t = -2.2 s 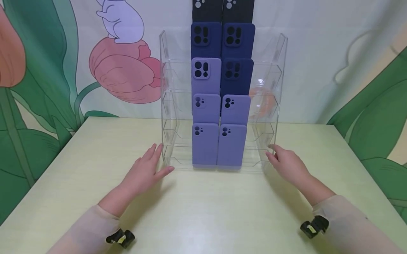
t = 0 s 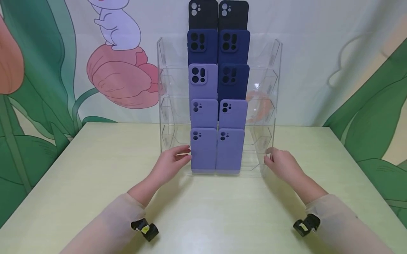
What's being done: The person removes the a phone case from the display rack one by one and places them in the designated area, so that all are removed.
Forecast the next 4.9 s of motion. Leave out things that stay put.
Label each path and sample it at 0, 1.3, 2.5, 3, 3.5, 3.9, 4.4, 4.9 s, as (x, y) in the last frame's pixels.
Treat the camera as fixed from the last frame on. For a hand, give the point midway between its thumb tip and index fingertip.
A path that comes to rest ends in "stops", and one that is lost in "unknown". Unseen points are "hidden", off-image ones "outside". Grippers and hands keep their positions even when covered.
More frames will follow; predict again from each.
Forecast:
light purple phone case: (203, 150) (204, 154) (206, 155) (201, 152) (195, 151) (187, 156) (174, 161) (158, 167)
left hand: (192, 150) (196, 152) (199, 153) (194, 149) (188, 147) (180, 150) (168, 153) (154, 158)

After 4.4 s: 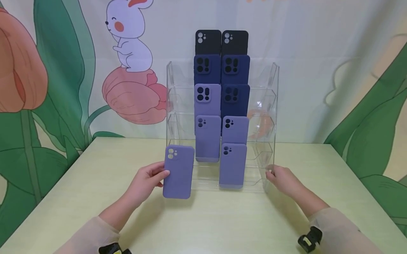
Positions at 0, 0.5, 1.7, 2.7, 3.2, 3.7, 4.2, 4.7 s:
light purple phone case: (179, 172) (164, 178) (137, 187) (122, 197) (113, 202) (102, 208) (97, 211) (94, 214)
left hand: (174, 164) (159, 169) (134, 175) (120, 183) (112, 188) (104, 192) (100, 194) (99, 196)

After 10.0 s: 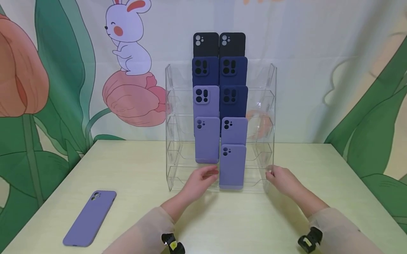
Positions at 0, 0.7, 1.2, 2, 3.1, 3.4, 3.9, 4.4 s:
light purple phone case: (232, 167) (232, 167) (235, 171) (232, 166) (218, 176) (214, 177) (211, 180) (206, 183)
left hand: (216, 167) (219, 169) (223, 172) (220, 167) (208, 175) (205, 177) (202, 179) (197, 181)

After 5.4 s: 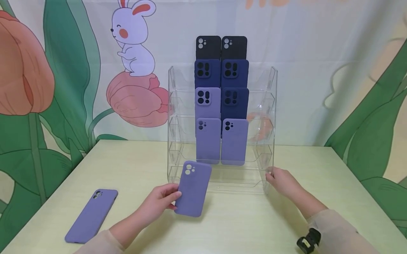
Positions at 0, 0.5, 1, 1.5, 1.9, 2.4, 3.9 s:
light purple phone case: (193, 189) (184, 193) (175, 196) (167, 199) (157, 203) (142, 211) (135, 221)
left hand: (185, 186) (176, 188) (167, 190) (159, 193) (152, 195) (139, 202) (138, 218)

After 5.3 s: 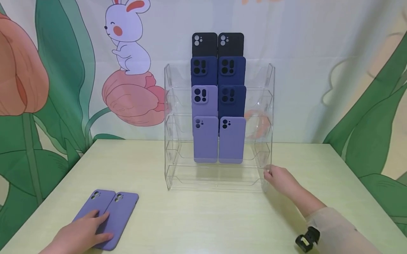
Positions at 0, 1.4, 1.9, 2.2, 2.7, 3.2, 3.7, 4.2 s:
light purple phone case: (118, 220) (114, 211) stops
left hand: (120, 218) (131, 207) (160, 185) (174, 178) (183, 167) (188, 160) (190, 151) (191, 145)

